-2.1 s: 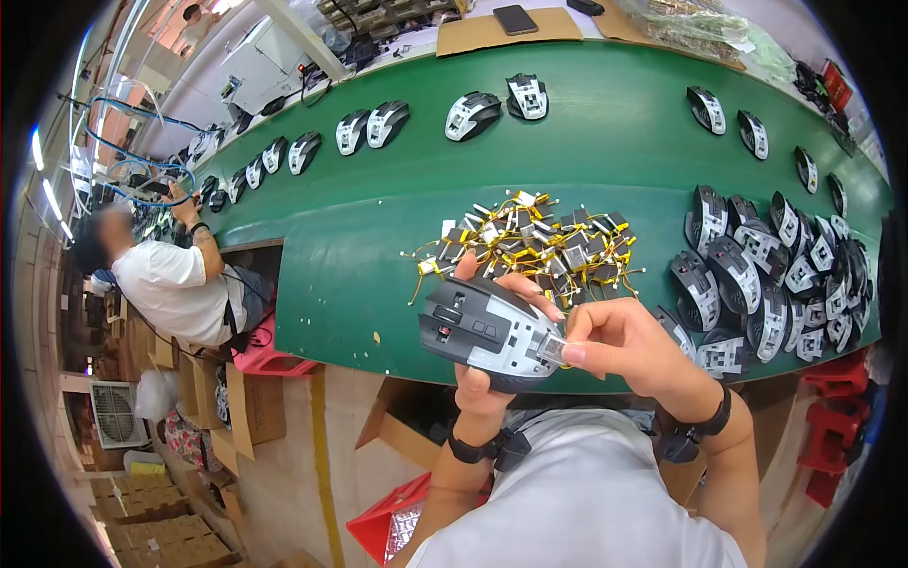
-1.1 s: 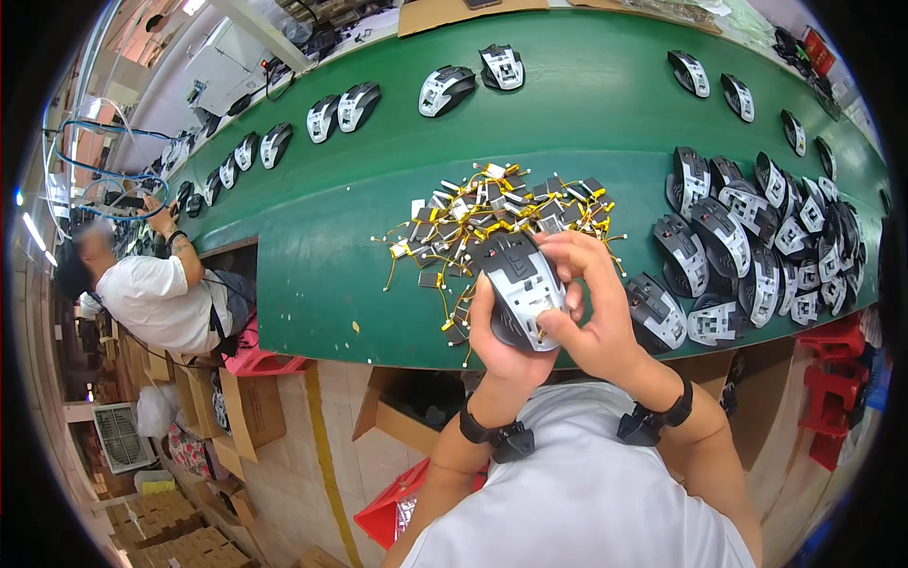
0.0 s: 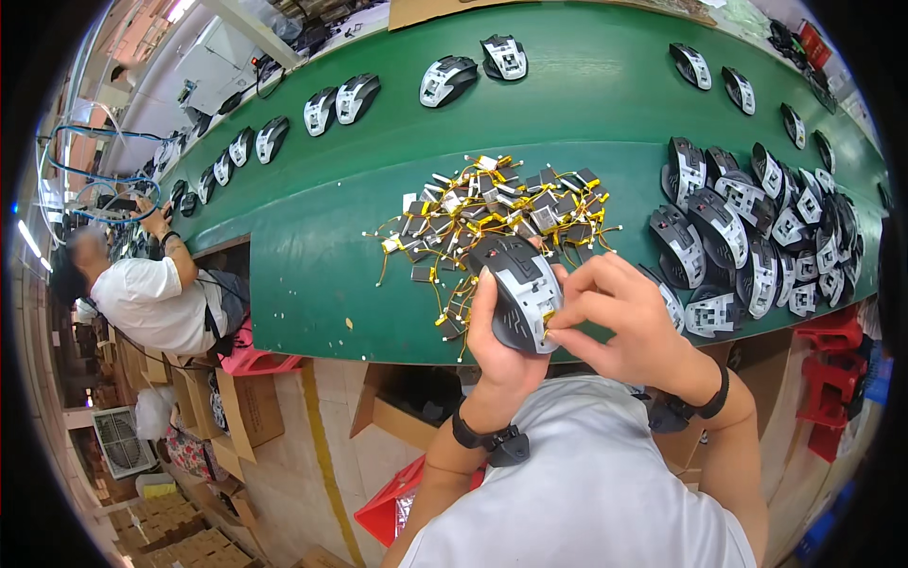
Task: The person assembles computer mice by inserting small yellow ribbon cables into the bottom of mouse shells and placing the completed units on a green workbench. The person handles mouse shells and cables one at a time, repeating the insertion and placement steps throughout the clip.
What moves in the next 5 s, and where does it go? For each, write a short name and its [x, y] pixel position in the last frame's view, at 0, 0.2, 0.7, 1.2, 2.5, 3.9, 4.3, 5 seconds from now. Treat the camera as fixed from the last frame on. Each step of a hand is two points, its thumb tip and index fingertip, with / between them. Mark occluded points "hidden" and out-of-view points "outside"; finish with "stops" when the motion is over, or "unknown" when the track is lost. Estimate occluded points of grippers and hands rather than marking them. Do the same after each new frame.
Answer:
black and silver mouse shell: [516, 293] [505, 288] [498, 280] [494, 286] [495, 285] [678, 92] stops
black and silver mouse shell: [738, 89] [738, 89] [738, 89] [738, 89] [738, 89] [738, 89] hidden [491, 319]
small battery with yellow cable: [548, 319] [540, 304] [540, 297] [544, 309] [545, 311] [692, 105] stops
left hand: [477, 272]/[534, 243] [462, 265]/[525, 239] [453, 266]/[518, 229] [454, 273]/[515, 226] [455, 273]/[521, 231] [461, 303]/[467, 273] [468, 288]/[469, 255] [501, 356]/[505, 267]
right hand: [565, 340]/[562, 322] [561, 350]/[549, 320] [549, 330]/[549, 311] [550, 334]/[556, 327] [551, 331]/[559, 321] [726, 69]/[731, 68] [760, 81]/[767, 72] [509, 149]/[512, 144]

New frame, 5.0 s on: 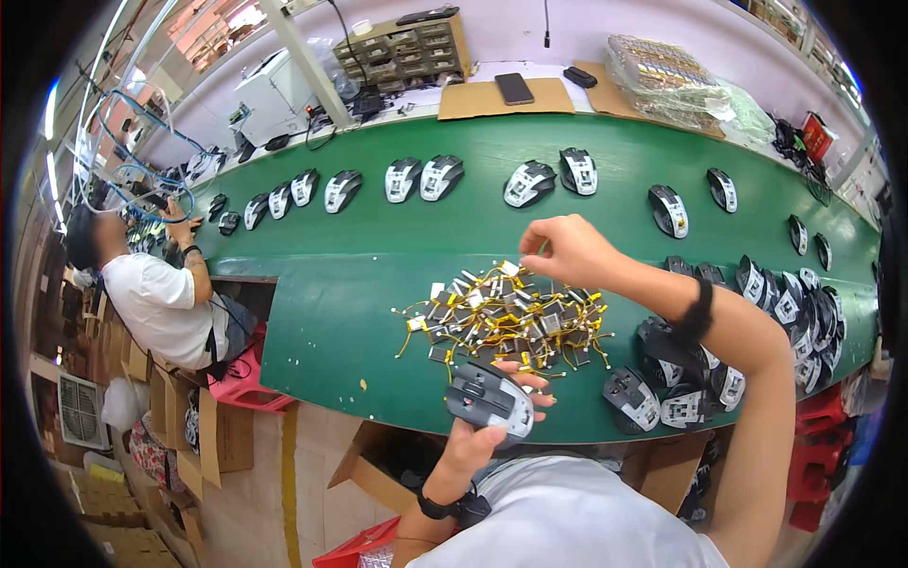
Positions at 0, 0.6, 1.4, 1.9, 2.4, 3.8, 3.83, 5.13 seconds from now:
black and silver mouse shell: [490, 402] [453, 378] [485, 365] [483, 363] [501, 364] [501, 390] [500, 383] [576, 335]
small battery with yellow cable: hidden [545, 316] hidden hidden [537, 392] hidden hidden hidden
left hand: [503, 431]/[513, 362] [434, 389]/[457, 321] [443, 346]/[495, 314] [441, 346]/[488, 319] [469, 358]/[507, 312] [477, 386]/[488, 328] [472, 382]/[487, 327] [556, 300]/[585, 290]
right hand: [528, 264]/[531, 258] [538, 309]/[542, 307] [543, 399]/[546, 386] [540, 392]/[543, 379] [560, 413]/[554, 391] [524, 419]/[516, 418] [524, 421]/[515, 419] [596, 391]/[616, 369]

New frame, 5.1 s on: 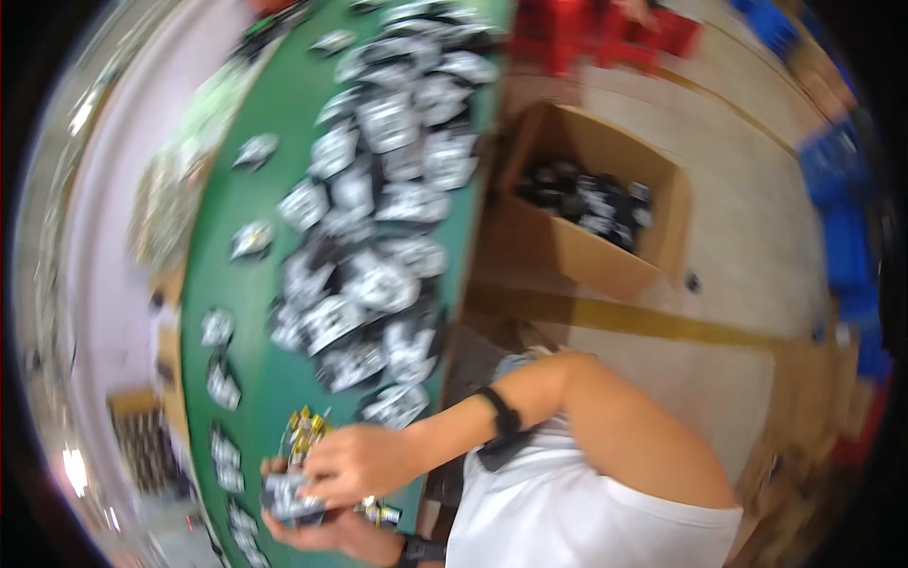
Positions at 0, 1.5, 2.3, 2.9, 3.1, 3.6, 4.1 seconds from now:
black and silver mouse shell: [294, 497] [299, 522] [296, 536] [298, 538] [298, 539] [213, 394] [234, 208]
small battery with yellow cable: hidden [353, 492] [337, 501] [341, 499] [353, 493] [305, 288] [302, 158]
left hand: [264, 511]/[268, 466] [290, 520]/[286, 480] [297, 542]/[283, 505] [297, 541]/[283, 504] [297, 544]/[283, 503] [300, 527]/[282, 492] outside/[342, 567]
right hand: [335, 501]/[312, 490] [353, 503]/[333, 507] [347, 517]/[323, 521] [352, 505]/[326, 520] [355, 502]/[333, 516] [243, 395]/[213, 346] [266, 150]/[279, 124]

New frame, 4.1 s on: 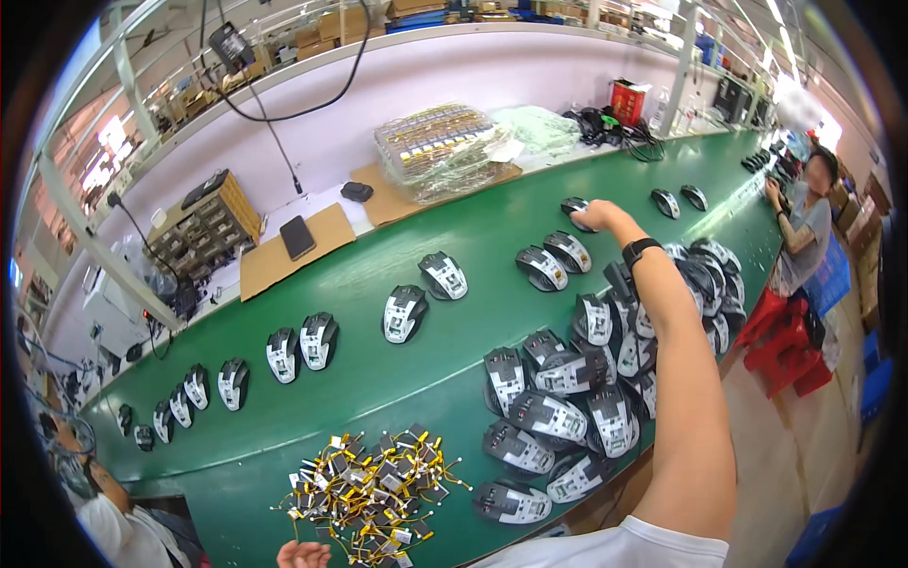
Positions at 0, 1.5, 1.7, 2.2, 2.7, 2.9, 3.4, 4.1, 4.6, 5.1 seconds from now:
black and silver mouse shell: [579, 213] outside [368, 565] [363, 555] [339, 537] [344, 538] [344, 543] [341, 540] [343, 546] outside
small battery with yellow cable: hidden [411, 418] [415, 419] [409, 420] [441, 538] [428, 549] hidden hidden hidden [420, 566]
left hand: [299, 559]/[293, 540] outside/[391, 524] outside/[383, 519] [380, 567]/[380, 509] [307, 528]/[345, 478] [310, 530]/[348, 481] [316, 535]/[344, 484] [313, 528]/[347, 494] [320, 544]/[348, 497] outside/[318, 514]
right hand: [574, 224]/[590, 215] [414, 416]/[417, 408] [417, 419]/[418, 411] [403, 407]/[403, 402] [418, 540]/[409, 540] [416, 546]/[409, 546] [418, 550]/[417, 548] [419, 554]/[408, 550] [434, 557]/[406, 554] [414, 565]/outside

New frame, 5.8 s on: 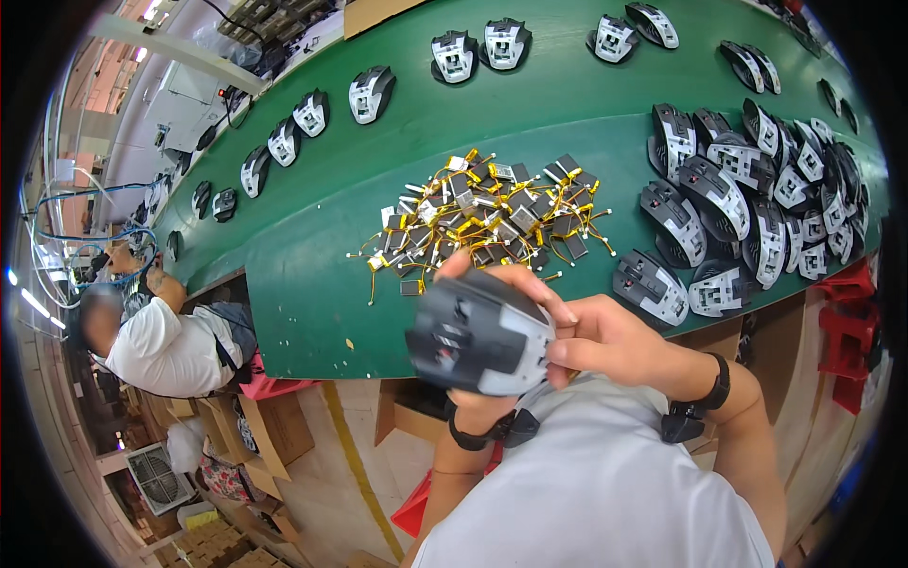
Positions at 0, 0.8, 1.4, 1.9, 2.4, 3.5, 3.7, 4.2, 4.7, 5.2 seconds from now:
black and silver mouse shell: [481, 335] [476, 284] [502, 284] [499, 276] [477, 268] [627, 74] stops
black and silver mouse shell: [653, 24] [653, 24] [653, 24] [653, 24] [653, 24] [653, 24] [653, 24] [710, 39] outside [380, 283]
small battery with yellow cable: [541, 330] [530, 307] [554, 310] [543, 286] [517, 270] [629, 83] stops
left hand: [454, 396]/[455, 241] [412, 271]/[482, 224] [446, 274]/[512, 217] [429, 274]/[497, 211] [411, 266]/[472, 208] [563, 44]/[559, 22] [647, 22]/[626, 6] [705, 50]/[713, 22] unknown
right hand: [551, 358]/[544, 358] [546, 319]/[529, 298] [552, 323]/[566, 304] [568, 303]/[568, 288] [559, 321]/[533, 296] [716, 317]/[720, 293] [728, 320]/[727, 310] [763, 351]/[760, 345] [628, 277]/[629, 262] [568, 204]/[587, 203]

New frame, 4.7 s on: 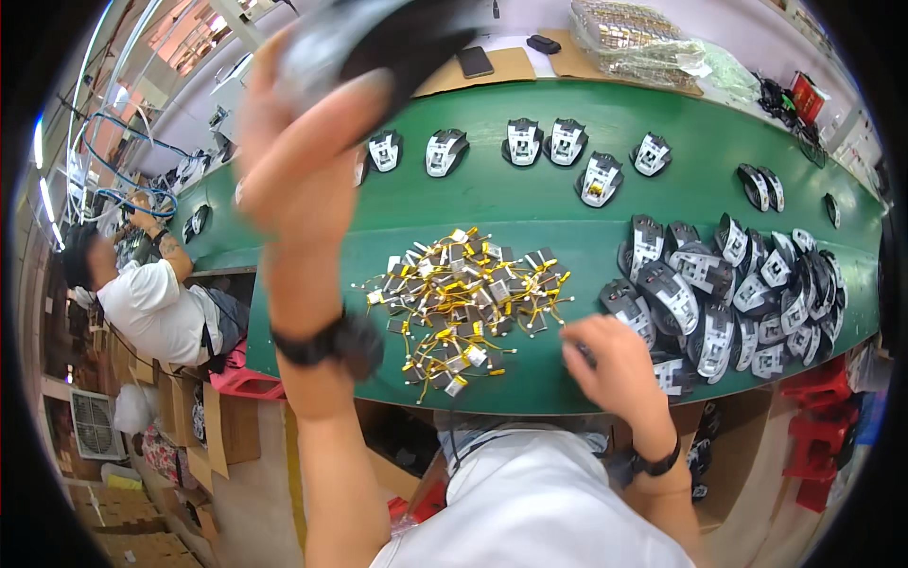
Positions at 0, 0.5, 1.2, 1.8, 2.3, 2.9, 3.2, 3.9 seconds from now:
black and silver mouse shell: [376, 50] [366, 307] [490, 342] [472, 331] [474, 336] [477, 332] [487, 331] [478, 332]
small battery with yellow cable: hidden [539, 290] [560, 359] [513, 377] hidden hidden hidden [522, 374]
left hand: [388, 87]/[365, 1] [317, 356]/[353, 275] [451, 369]/[485, 280] [438, 343]/[447, 278] [436, 338]/[457, 286] [439, 321]/[469, 290] [447, 321]/[460, 281] [429, 323]/[458, 281]
right hand: [573, 350]/[575, 337] [538, 286]/[555, 288] [567, 348]/[566, 343] [531, 383]/[523, 373] [526, 392]/[523, 378] [526, 396]/[511, 370] [523, 384]/[514, 371] [527, 371]/[524, 335]

